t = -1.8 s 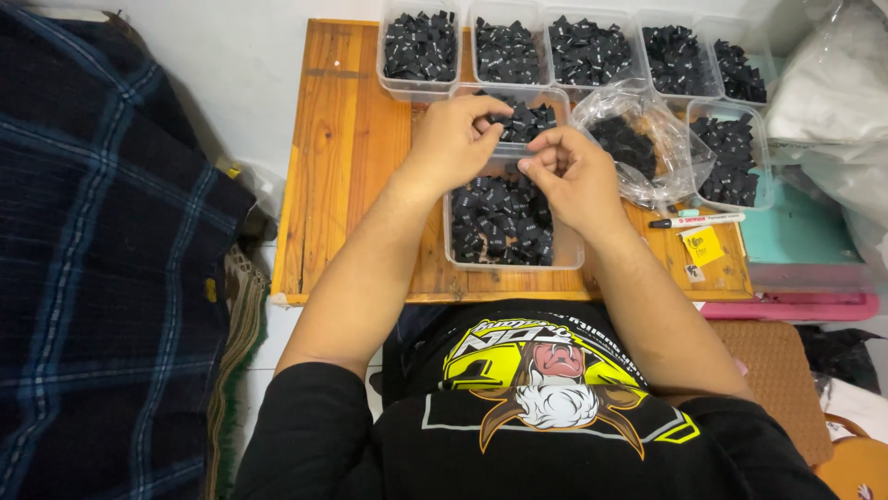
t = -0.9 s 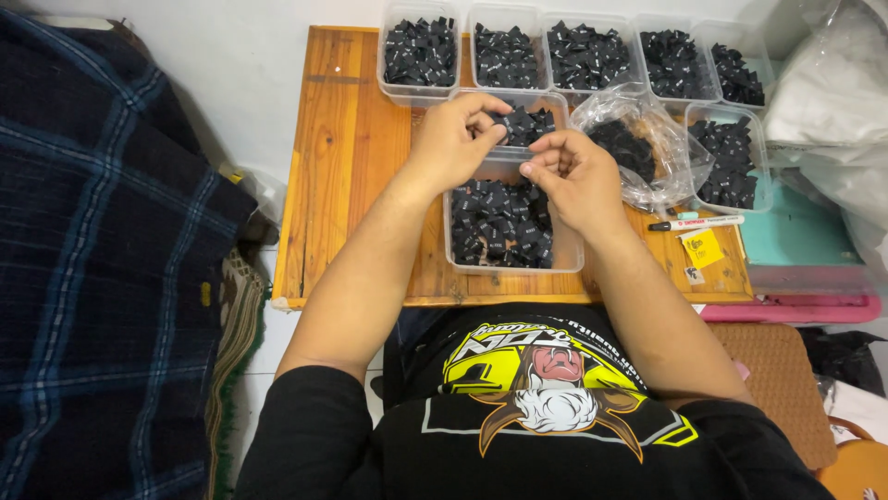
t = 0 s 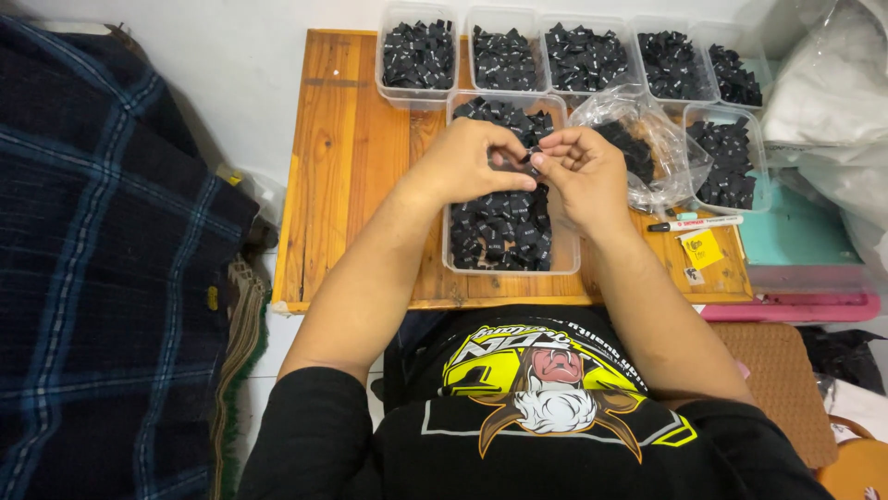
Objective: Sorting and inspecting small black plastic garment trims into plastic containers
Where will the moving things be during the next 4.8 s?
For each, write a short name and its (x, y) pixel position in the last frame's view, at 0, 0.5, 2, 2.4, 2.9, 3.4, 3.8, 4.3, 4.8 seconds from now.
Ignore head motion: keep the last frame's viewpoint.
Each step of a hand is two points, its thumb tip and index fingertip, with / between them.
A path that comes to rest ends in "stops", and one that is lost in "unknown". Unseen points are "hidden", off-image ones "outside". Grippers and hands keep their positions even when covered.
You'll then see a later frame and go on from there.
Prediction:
left hand: (534, 187)/(526, 159) (522, 178)/(524, 171) (517, 182)/(521, 159) (510, 167)/(512, 158) (512, 160)/(513, 162) (513, 162)/(513, 152) (499, 127)/(503, 135) (493, 120)/(496, 128) (509, 147)/(515, 145)
right hand: (536, 156)/(546, 141) (529, 158)/(543, 145) (515, 186)/(520, 175) (523, 176)/(524, 170) (524, 165)/(527, 161) (525, 168)/(526, 160) (501, 213)/(509, 190) (505, 220)/(508, 202) (507, 201)/(510, 193)

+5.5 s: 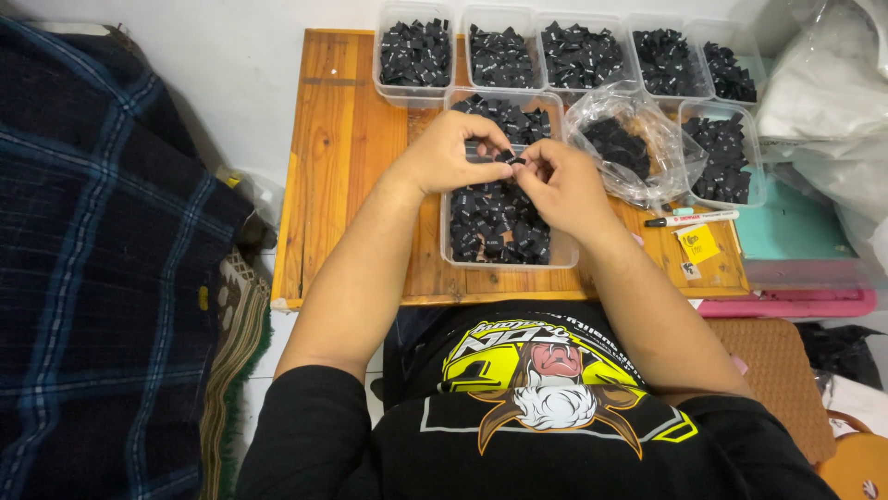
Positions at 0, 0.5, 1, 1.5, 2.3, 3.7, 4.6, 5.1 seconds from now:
left hand: (511, 176)/(513, 157) (508, 161)/(509, 149) (509, 153)/(514, 150) (515, 162)/(518, 156) (505, 125)/(506, 125) (505, 162)/(509, 162) (507, 185)/(508, 175) (505, 178)/(509, 168)
right hand: (518, 170)/(519, 166) (520, 168)/(523, 149) (520, 161)/(525, 156) (517, 165)/(517, 164) (501, 220)/(498, 208) (507, 211)/(511, 205) (497, 194)/(515, 183) (520, 172)/(512, 155)

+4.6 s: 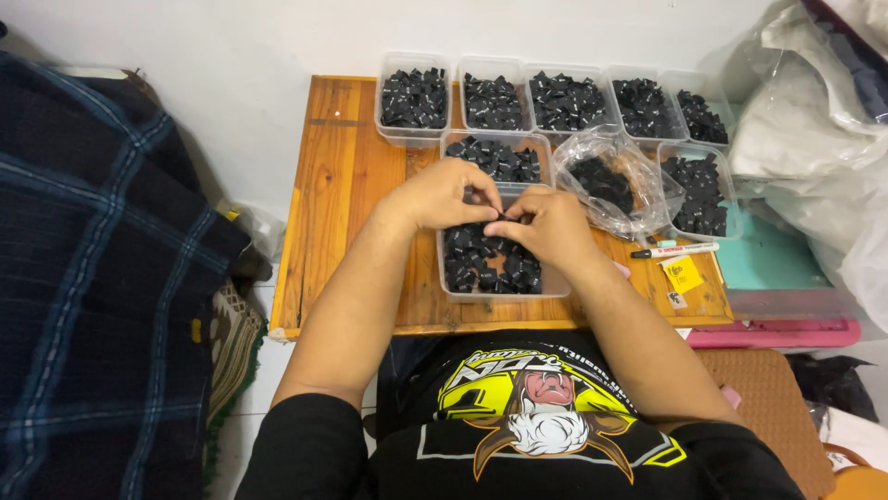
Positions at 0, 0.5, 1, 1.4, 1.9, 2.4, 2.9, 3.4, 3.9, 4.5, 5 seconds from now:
small black garment trim: (502, 217) (506, 207) (499, 209) (506, 206) (507, 208) (508, 209) (497, 167) hidden hidden hidden hidden
small black garment trim: hidden hidden hidden hidden hidden hidden hidden hidden (504, 196) (495, 166) hidden
left hand: (499, 220)/(500, 211) (497, 213)/(501, 204) (497, 210)/(501, 202) (499, 211)/(504, 205) (503, 213)/(507, 205) (510, 221)/(508, 203) (498, 177)/(492, 174) (481, 164)/(479, 140) (502, 204)/(505, 191) (494, 169)/(497, 164) (492, 173)/(500, 175)
right hand: (489, 229)/(507, 218) (511, 208)/(503, 192) (503, 220)/(501, 203) (508, 211)/(510, 205) (503, 213)/(509, 206) (514, 208)/(514, 180) (499, 218)/(501, 198) (497, 250)/(499, 241) (502, 206)/(508, 201) (502, 249)/(505, 239) (498, 227)/(495, 222)

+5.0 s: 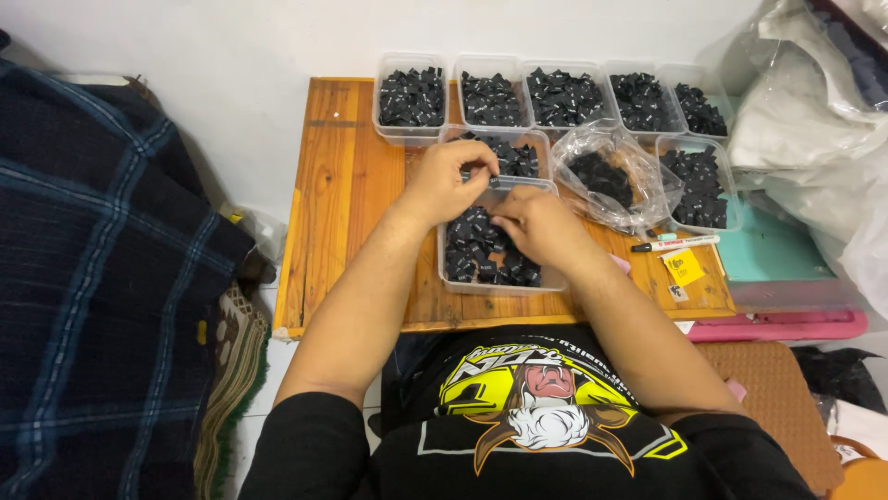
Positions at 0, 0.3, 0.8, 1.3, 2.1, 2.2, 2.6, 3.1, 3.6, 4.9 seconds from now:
small black garment trim: hidden (504, 197) (506, 182) (497, 173) hidden hidden hidden hidden hidden hidden
small black garment trim: hidden hidden hidden hidden (495, 211) (498, 208) (508, 191) (502, 188) (508, 192) hidden
left hand: (490, 170)/(498, 172) (498, 193)/(503, 188) (499, 183)/(504, 172) (495, 173)/(499, 168) (490, 172)/(491, 157) (489, 174)/(491, 156) (504, 200)/(508, 189) (497, 184)/(500, 174) (510, 204)/(509, 191) (484, 167)/(491, 150)
right hand: (497, 224)/(494, 219) (508, 199)/(504, 189) (506, 199)/(511, 186) (497, 249)/(495, 224) (498, 218)/(494, 208) (500, 216)/(495, 199) (512, 196)/(516, 179) (506, 203)/(507, 192) (507, 197)/(514, 186) (496, 232)/(502, 226)

